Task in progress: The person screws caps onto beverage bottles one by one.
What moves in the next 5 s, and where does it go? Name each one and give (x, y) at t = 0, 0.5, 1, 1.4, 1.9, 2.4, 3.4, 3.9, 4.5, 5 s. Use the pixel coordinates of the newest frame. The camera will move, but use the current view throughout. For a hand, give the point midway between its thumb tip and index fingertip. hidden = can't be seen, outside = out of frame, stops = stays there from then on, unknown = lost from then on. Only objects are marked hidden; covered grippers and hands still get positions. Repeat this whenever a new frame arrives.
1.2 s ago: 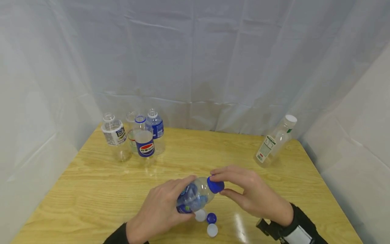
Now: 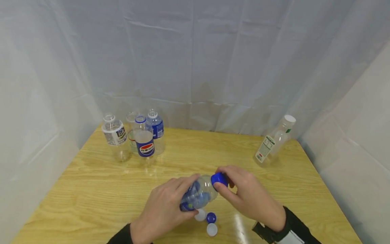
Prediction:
wide bottle with blue Mizone label: (195, 195) (195, 197) (195, 196) (195, 193) (212, 182) (246, 165) (279, 163) (283, 163) stops
large blue bottle cap: (219, 181) (220, 185) (219, 183) (221, 181) (241, 164) (267, 149) (295, 146) (299, 146) stops
left hand: (194, 192) (195, 194) (194, 192) (195, 189) (193, 185) (191, 185) (187, 185) stops
right hand: (209, 178) (210, 182) (209, 181) (210, 178) (229, 160) (256, 145) (283, 143) (288, 143) stops

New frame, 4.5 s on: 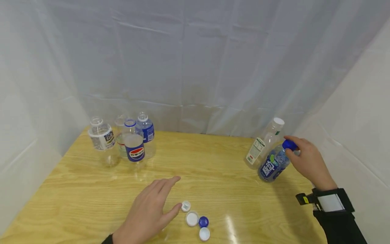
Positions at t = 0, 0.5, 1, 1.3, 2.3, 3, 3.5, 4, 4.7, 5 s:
right hand: (278, 142) (278, 143) (279, 143) (274, 143) (239, 158) (215, 175) (205, 183) (199, 190) (200, 194) (200, 196)

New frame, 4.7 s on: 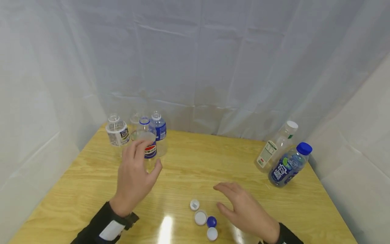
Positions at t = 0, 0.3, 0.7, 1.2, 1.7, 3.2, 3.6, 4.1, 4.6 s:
clear Pepsi bottle: (148, 146) (147, 145) (147, 146) (147, 145) (147, 146) (149, 147) (155, 151) (157, 162) (159, 172)
left hand: (152, 151) (146, 140) (143, 131) (142, 130) (142, 131) (147, 135) (156, 140) (161, 149) (165, 161)

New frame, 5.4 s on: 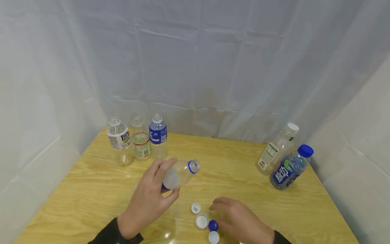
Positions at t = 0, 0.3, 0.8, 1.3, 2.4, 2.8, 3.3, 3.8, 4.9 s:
clear Pepsi bottle: (166, 183) (165, 184) (164, 185) (164, 185) (166, 187) (168, 188) (172, 189) (174, 191) (175, 190)
small blue bottle cap: (213, 226) (213, 226) (213, 227) (216, 226) (217, 218) (219, 209) (220, 194) (218, 180) (214, 176)
left hand: (173, 172) (172, 172) (170, 173) (171, 174) (173, 176) (176, 178) (180, 180) (183, 182) (183, 182)
right hand: (206, 213) (207, 222) (204, 227) (206, 227) (206, 218) (209, 209) (212, 194) (211, 181) (206, 176)

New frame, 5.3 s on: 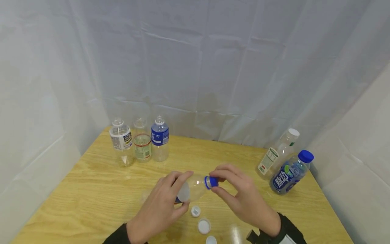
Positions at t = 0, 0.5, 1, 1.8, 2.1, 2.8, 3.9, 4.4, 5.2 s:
small blue bottle cap: (213, 181) (214, 184) (215, 183) (216, 185) (217, 187) (216, 187) (219, 187) (217, 189) (221, 189)
left hand: (187, 185) (189, 186) (189, 186) (190, 188) (191, 188) (191, 189) (192, 189) (192, 190) (195, 191)
right hand: (206, 180) (206, 185) (208, 181) (209, 185) (210, 186) (209, 186) (211, 187) (209, 188) (213, 185)

